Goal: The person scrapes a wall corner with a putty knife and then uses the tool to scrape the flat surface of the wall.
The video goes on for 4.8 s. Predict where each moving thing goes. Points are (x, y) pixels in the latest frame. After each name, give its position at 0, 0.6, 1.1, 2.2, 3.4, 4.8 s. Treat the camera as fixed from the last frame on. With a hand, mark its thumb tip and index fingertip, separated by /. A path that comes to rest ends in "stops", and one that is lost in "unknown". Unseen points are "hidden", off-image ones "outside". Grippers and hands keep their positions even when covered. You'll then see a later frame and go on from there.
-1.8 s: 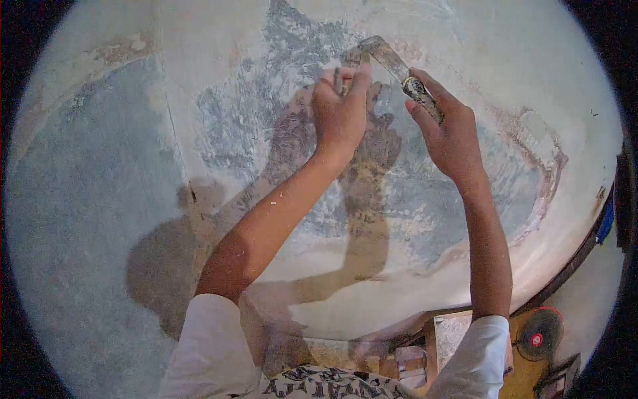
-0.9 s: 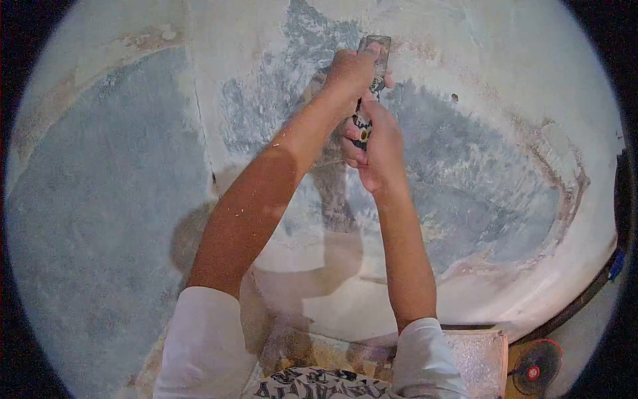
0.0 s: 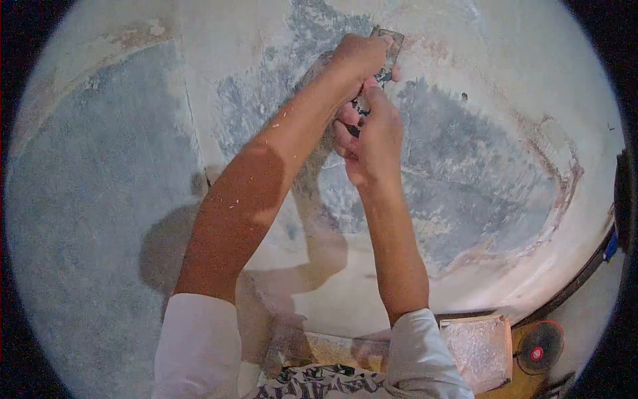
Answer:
metal putty knife with black handle: (374, 82) (369, 78) (365, 81) (380, 159) (381, 253) (334, 70)
left hand: (387, 39)/(388, 56) (385, 35)/(378, 50) (385, 37)/(380, 53) (388, 98)/(393, 127) (385, 222)/(392, 240) (380, 53)/(341, 60)
right hand: (373, 81)/(354, 90) (370, 73)/(354, 83) (363, 81)/(348, 88) (383, 166)/(368, 186) (383, 263)/(364, 279) (308, 73)/(289, 70)

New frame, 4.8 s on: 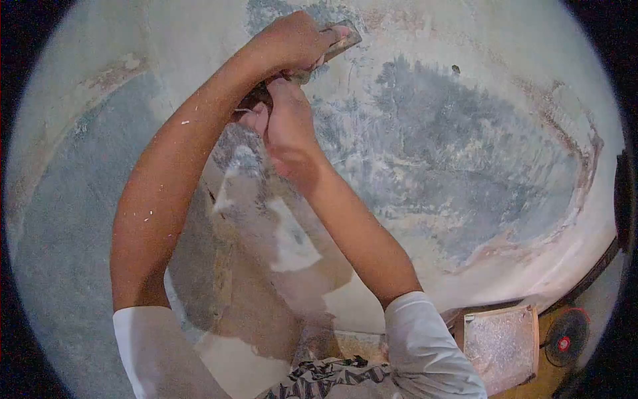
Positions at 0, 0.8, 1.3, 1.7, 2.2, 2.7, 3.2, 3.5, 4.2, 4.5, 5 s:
metal putty knife with black handle: (297, 68) (302, 72) (304, 87) (310, 92) (356, 104) (356, 91) (354, 100) (353, 98) (367, 105) (371, 103) (374, 83)
left hand: (346, 38)/(309, 54) (333, 43)/(326, 42) (350, 59)/(320, 71) (355, 48)/(338, 78) (359, 42)/(369, 66) (353, 28)/(366, 51) (355, 33)/(366, 57) (351, 37)/(364, 64) (365, 38)/(378, 68) (361, 46)/(369, 68) (381, 49)/(386, 67)
right hand: (265, 78)/(247, 79) (271, 80)/(254, 78) (282, 96)/(255, 99) (251, 149)/(269, 112) (363, 107)/(343, 119) (356, 88)/(344, 79) (356, 90)/(339, 98) (357, 92)/(342, 103) (370, 98)/(353, 119) (360, 116)/(376, 100) (352, 106)/(360, 67)

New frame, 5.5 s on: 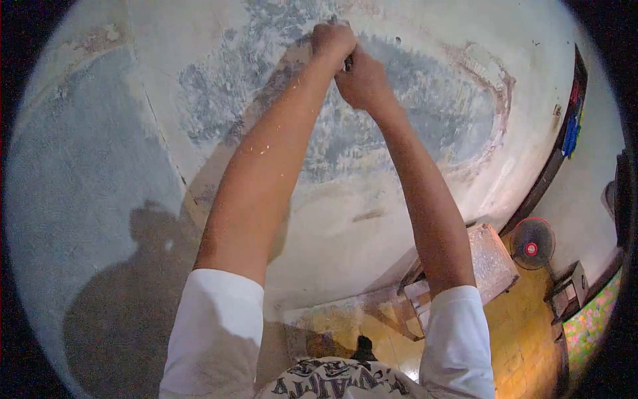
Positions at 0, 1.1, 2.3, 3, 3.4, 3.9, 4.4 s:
metal putty knife with black handle: (345, 50) (361, 52) (394, 38) (394, 41) (382, 37) (391, 40) (395, 39)
left hand: (348, 33)/(340, 38) (349, 33)/(342, 36) (376, 50)/(374, 29) (365, 47)/(367, 28) (359, 39)/(363, 24) (363, 46)/(364, 28) (363, 41)/(367, 28)
right hand: (339, 65)/(346, 48) (366, 70)/(368, 62) (417, 47)/(403, 33) (419, 53)/(398, 32) (408, 53)/(388, 30) (414, 58)/(395, 33) (418, 53)/(398, 32)

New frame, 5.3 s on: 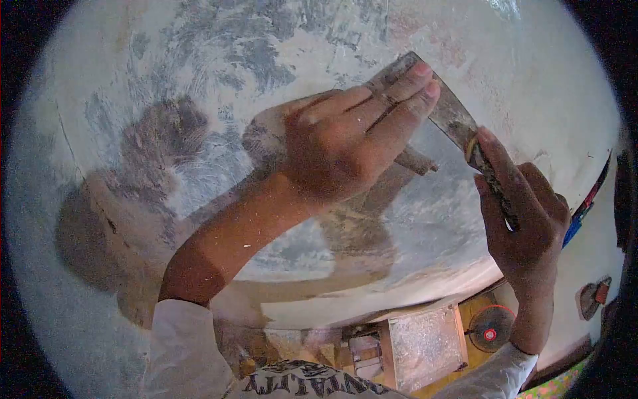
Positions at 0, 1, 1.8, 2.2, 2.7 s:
metal putty knife with black handle: (469, 143) (469, 139) (473, 137) (465, 142) (407, 268)
left hand: (400, 115)/(426, 88) (406, 107)/(431, 84) (388, 110)/(429, 77) (393, 113)/(438, 88) (340, 239)/(376, 221)
right hand: (490, 182)/(484, 130) (489, 180)/(487, 128) (487, 175)/(485, 122) (474, 191)/(474, 137) (413, 301)/(424, 257)

